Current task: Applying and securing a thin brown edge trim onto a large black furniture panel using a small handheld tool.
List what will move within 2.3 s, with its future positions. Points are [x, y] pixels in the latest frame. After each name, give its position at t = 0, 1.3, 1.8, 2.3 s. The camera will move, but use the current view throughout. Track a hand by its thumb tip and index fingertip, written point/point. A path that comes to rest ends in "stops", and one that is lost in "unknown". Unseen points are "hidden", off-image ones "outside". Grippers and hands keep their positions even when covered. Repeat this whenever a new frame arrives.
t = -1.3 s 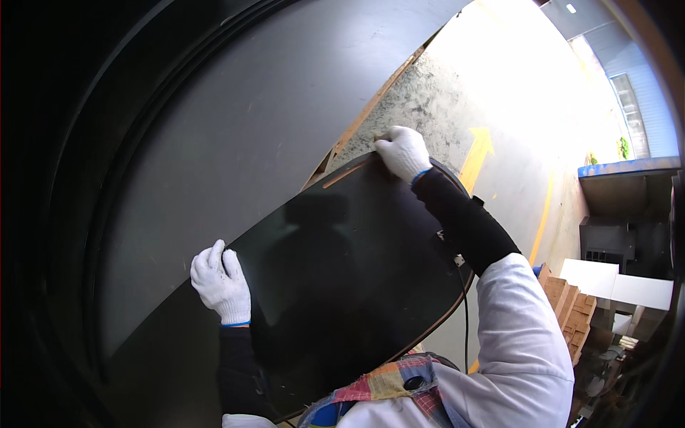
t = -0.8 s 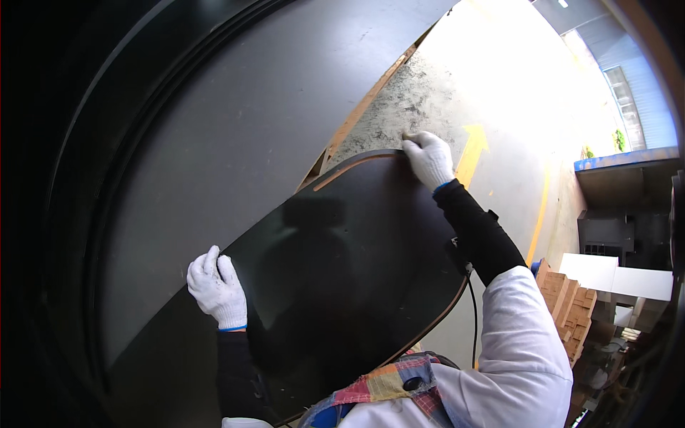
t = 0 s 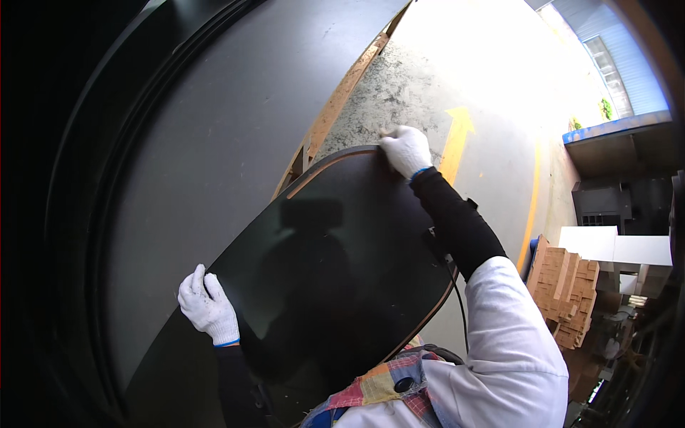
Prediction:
small handheld edge trimming tool: [384, 135] [413, 145] [453, 268] [464, 217]
left hand: [208, 275]/[201, 269] [204, 273]/[196, 267] [202, 270]/[194, 264] [239, 311]/[215, 303]
right hand: [382, 135]/[388, 150] [407, 144]/[412, 171] [453, 274]/[452, 267] [464, 195]/[458, 201]

